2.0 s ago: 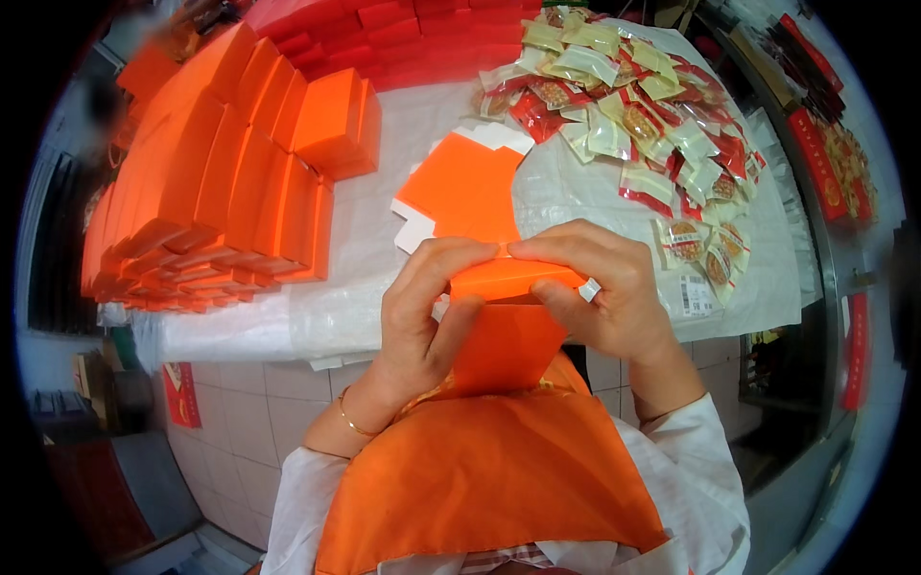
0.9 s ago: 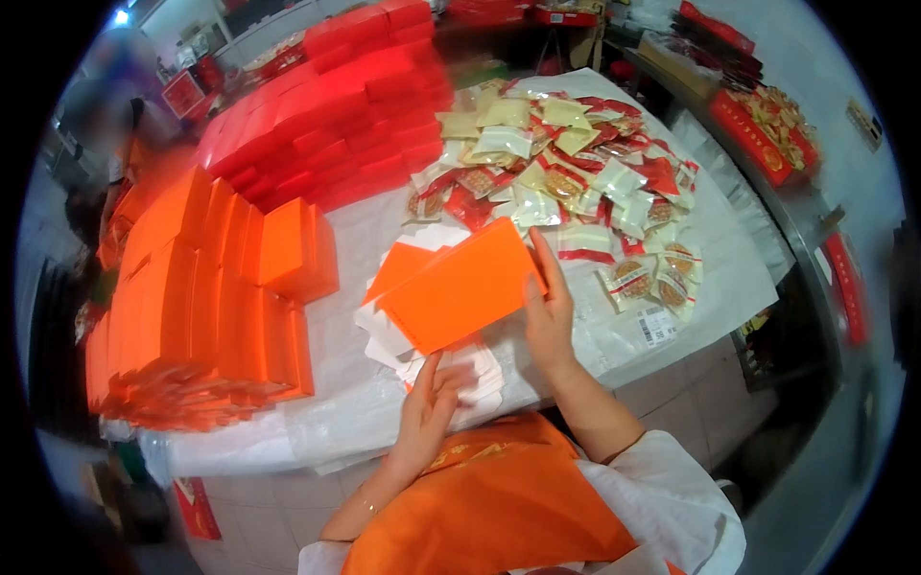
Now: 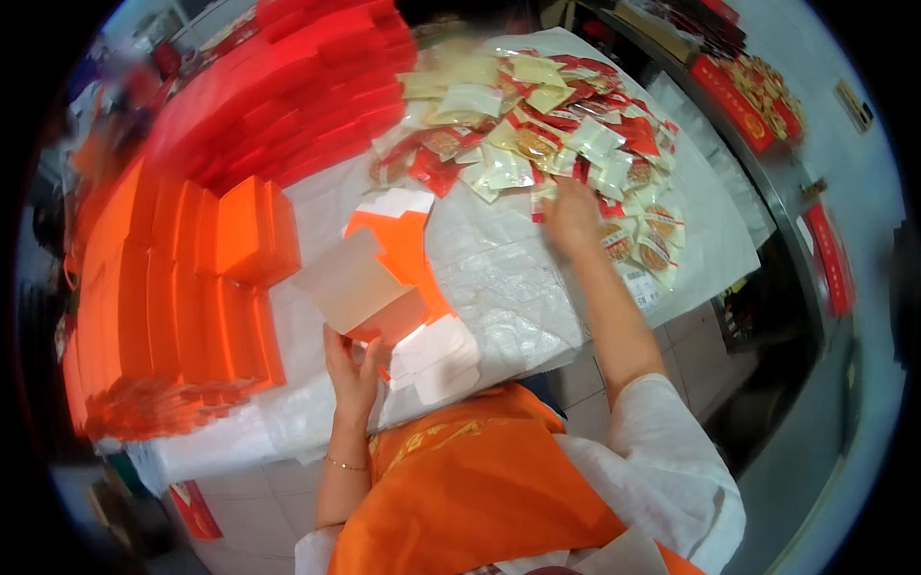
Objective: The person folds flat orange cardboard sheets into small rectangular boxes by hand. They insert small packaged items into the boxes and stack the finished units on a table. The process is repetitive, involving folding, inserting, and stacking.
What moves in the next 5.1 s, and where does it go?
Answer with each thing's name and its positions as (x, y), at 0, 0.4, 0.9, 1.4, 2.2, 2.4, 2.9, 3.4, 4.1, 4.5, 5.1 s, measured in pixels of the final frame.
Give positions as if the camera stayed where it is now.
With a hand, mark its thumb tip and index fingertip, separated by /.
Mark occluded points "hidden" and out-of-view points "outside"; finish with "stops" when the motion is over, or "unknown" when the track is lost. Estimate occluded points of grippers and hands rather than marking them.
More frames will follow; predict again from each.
orange cardboard box: (371, 298) (388, 293) (388, 289) (374, 296) (372, 302) (373, 300) (368, 307) (368, 308) (362, 308) (363, 303) (371, 292)
red and cream snack packet: (547, 203) (529, 223) (213, 394) (257, 366) hidden hidden hidden hidden hidden hidden hidden
left hand: (380, 339)/(356, 316) (392, 328)/(362, 301) (397, 321)/(363, 291) (396, 324)/(364, 286) (355, 302)/(357, 274) (339, 296)/(349, 276) (358, 316)/(349, 282) (394, 317)/(361, 275) (371, 298)/(366, 274) (369, 297)/(367, 276) (375, 307)/(359, 280)
right hand: (541, 207)/(555, 180) (558, 237)/(550, 199) (426, 278)/(388, 245) (389, 289)/(374, 277) (396, 244)/(376, 233) (395, 242)/(372, 230) (408, 271)/(375, 259) (405, 308)/(371, 258) (400, 279)/(367, 259) (397, 274)/(367, 260) (416, 283)/(400, 226)

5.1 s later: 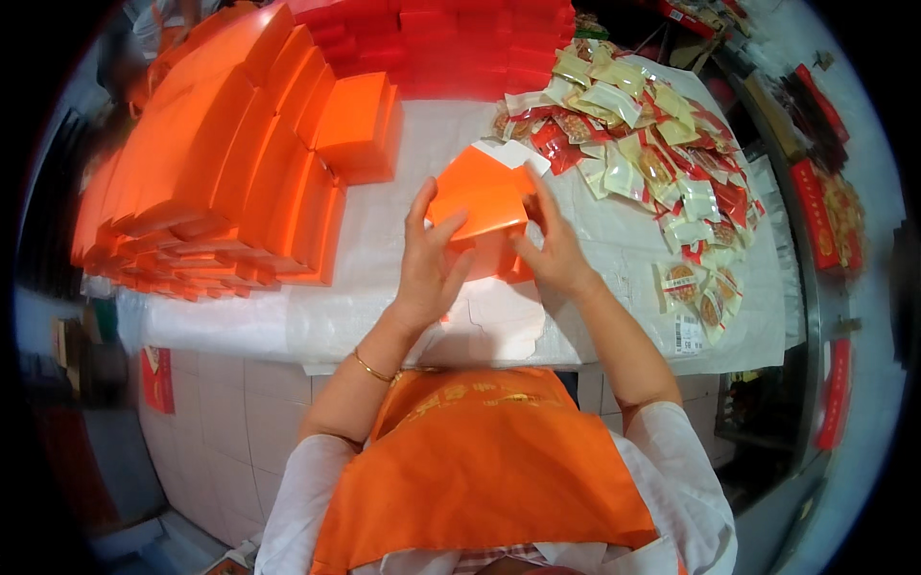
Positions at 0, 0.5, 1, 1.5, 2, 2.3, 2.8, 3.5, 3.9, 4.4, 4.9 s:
orange cardboard box: (485, 227) (463, 193) (346, 93) stops
orange cardboard box blank: (475, 172) (475, 172) (475, 172) (476, 200) (506, 201) (512, 206) (577, 242) (502, 375) (490, 360) (504, 348) (495, 264)
left hand: (465, 246)/(469, 212) (442, 265)/(387, 219) (396, 313)/(385, 285) (414, 295)/(408, 269) (433, 205)/(423, 189) (436, 216)/(423, 196) (427, 224)/(433, 214) (459, 318)/(465, 276) (459, 349)/(461, 299) (489, 343)/(490, 317) (479, 272)/(443, 244)
right hand: (510, 239)/(516, 181) (478, 231)/(485, 194) (366, 90)/(400, 90) (494, 193)/(493, 183) (509, 245)/(516, 217) (507, 242)/(513, 212) (551, 210)/(558, 168) (525, 295)/(501, 269) (513, 281)/(502, 276) (504, 272)/(506, 265) (523, 233)/(519, 197)

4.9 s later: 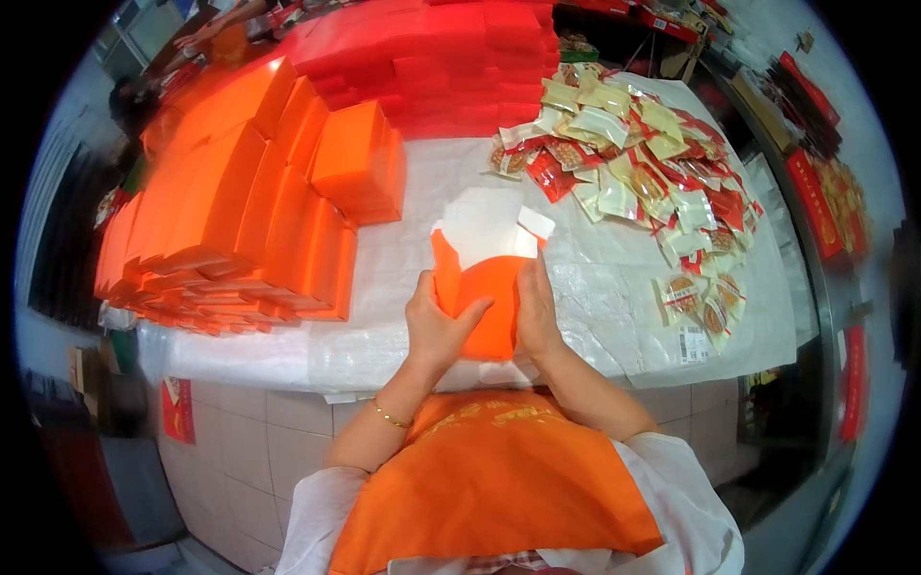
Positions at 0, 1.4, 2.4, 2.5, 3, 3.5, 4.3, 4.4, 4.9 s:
orange cardboard box blank: (485, 295) (511, 332) (530, 355) (531, 357) (532, 359) (537, 361) stops
left hand: (486, 300)/(453, 276) (467, 299)/(483, 297) (495, 331)/(501, 302) (503, 336)/(512, 306) (511, 334)/(515, 308) (533, 360)/(504, 281) (527, 360)/(521, 286) (521, 355)/(520, 295) (513, 351)/(512, 327)
right hand: (524, 262)/(521, 228) (544, 278)/(535, 273) (550, 320)/(537, 300) (545, 329)/(530, 302) (556, 333)/(548, 303) (558, 323)/(532, 297) (567, 337)/(537, 317) (572, 331)/(540, 312) (573, 326)/(544, 303)

